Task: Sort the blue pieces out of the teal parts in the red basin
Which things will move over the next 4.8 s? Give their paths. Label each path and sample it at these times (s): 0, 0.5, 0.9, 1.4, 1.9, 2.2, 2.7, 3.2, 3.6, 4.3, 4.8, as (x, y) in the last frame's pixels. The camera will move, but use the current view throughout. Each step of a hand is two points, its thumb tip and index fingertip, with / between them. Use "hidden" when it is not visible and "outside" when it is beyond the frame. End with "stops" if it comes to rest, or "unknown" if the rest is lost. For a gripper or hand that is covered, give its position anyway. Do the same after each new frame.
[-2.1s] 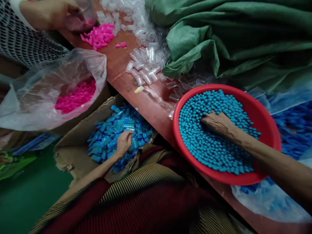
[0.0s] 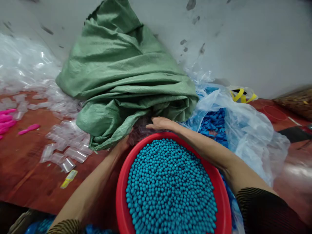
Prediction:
bunch of clear plastic cases: (141, 127) (147, 122) (162, 134) (166, 149) (175, 160) stops
small stack of clear plastic cases: hidden hidden hidden hidden hidden hidden (159, 179) (164, 189) (160, 197) (162, 205) (158, 198)
right hand: (145, 125)/(149, 123) (147, 112)/(147, 111) (164, 135)/(160, 127) (174, 154)/(169, 139) (186, 203)/(184, 200) (169, 169)/(167, 157) (177, 175)/(171, 165) (171, 194)/(164, 186) (151, 173)/(147, 170) (162, 195)/(165, 199) (156, 166)/(149, 155)

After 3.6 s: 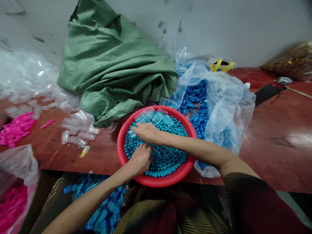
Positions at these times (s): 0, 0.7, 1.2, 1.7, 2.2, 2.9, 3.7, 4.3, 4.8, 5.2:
small stack of clear plastic cases: (150, 150) (149, 151) (146, 148) (148, 146) (149, 145) (145, 145) (151, 146) (147, 144) (149, 143) (150, 137)
left hand: (149, 158)/(151, 151) (149, 158)/(152, 146) (146, 153)/(147, 144) (151, 151)/(150, 140) (151, 152)/(151, 133) (150, 152)/(147, 136) (145, 150)/(143, 141) (141, 150)/(145, 144) (141, 146)/(145, 133) (148, 141)/(146, 131)
right hand: (139, 132)/(137, 133) (148, 145)/(151, 147) (143, 128)/(137, 122) (150, 138)/(145, 139) (150, 140)/(151, 141) (150, 138)/(147, 140) (163, 147)/(162, 149) (152, 148)/(150, 150) (158, 146)/(153, 142) (155, 140)/(160, 137)

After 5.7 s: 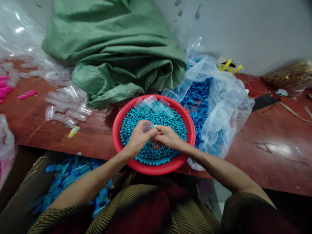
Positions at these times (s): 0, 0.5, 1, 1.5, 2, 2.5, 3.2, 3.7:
small stack of clear plastic cases: (149, 128) (149, 145) (136, 136) (143, 148) (155, 149) (150, 146) (147, 141) (145, 137)
left hand: (156, 129)/(150, 123) (150, 151)/(149, 143) (143, 142)/(140, 135) (142, 153)/(145, 146) (152, 158)/(156, 145) (147, 150)/(151, 141) (145, 150)/(151, 140) (148, 145)/(147, 132)
right hand: (150, 135)/(151, 136) (158, 145)/(159, 140) (153, 142)/(150, 143) (152, 146)/(146, 145) (159, 147)/(154, 146) (153, 136)/(151, 133) (148, 114)/(147, 112) (155, 125)/(152, 121)

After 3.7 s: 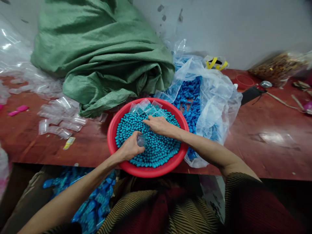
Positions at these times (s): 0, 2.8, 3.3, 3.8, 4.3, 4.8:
small stack of clear plastic cases: (141, 140) hidden hidden hidden (144, 158) (144, 161)
left hand: (144, 147)/(143, 135) (162, 142)/(147, 127) (160, 161)/(150, 133) (149, 166)/(145, 136) (142, 168)/(147, 143) (141, 162)/(143, 145)
right hand: (150, 127)/(146, 124) (152, 122)/(148, 125) (149, 131)/(147, 134) (145, 146)/(142, 143) (144, 152)/(143, 144) (142, 155)/(140, 151)

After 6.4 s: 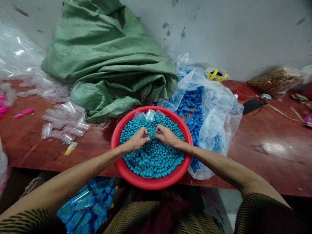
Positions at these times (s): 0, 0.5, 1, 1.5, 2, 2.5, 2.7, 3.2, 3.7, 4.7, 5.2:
small stack of clear plastic cases: (151, 135) (146, 138) (146, 137) (149, 142) (149, 142) (150, 141) (153, 137) (154, 142) (156, 141) (152, 128) (150, 128)
left hand: (149, 139)/(147, 136) (149, 144)/(148, 136) (147, 142)/(147, 134) (147, 150)/(150, 139) (149, 149)/(151, 138) (149, 148)/(152, 137) (151, 150)/(154, 140) (152, 152)/(154, 136) (152, 150)/(159, 136) (159, 132)/(149, 123) (157, 128)/(147, 122)
right hand: (155, 136)/(157, 134) (152, 129)/(151, 130) (154, 122)/(152, 118) (156, 134)/(155, 135) (162, 125)/(159, 126) (156, 131)/(159, 126) (154, 134)/(153, 128) (158, 129)/(155, 121) (160, 133)/(156, 135) (151, 141)/(150, 120) (146, 145)/(149, 118)

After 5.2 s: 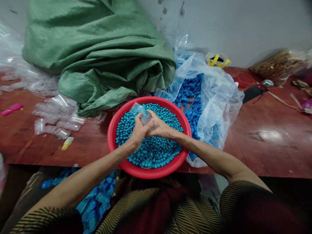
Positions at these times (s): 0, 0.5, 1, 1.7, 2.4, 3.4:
left hand: (154, 119)/(144, 113) (145, 121)/(143, 115) (141, 128)/(138, 124) (147, 123)/(147, 122) (160, 144)/(160, 139) (159, 148)/(161, 147)
right hand: (143, 136)/(145, 109) (152, 135)/(147, 113) (159, 140)/(154, 133) (144, 147)/(144, 121) (169, 146)/(158, 141) (162, 156)/(167, 161)

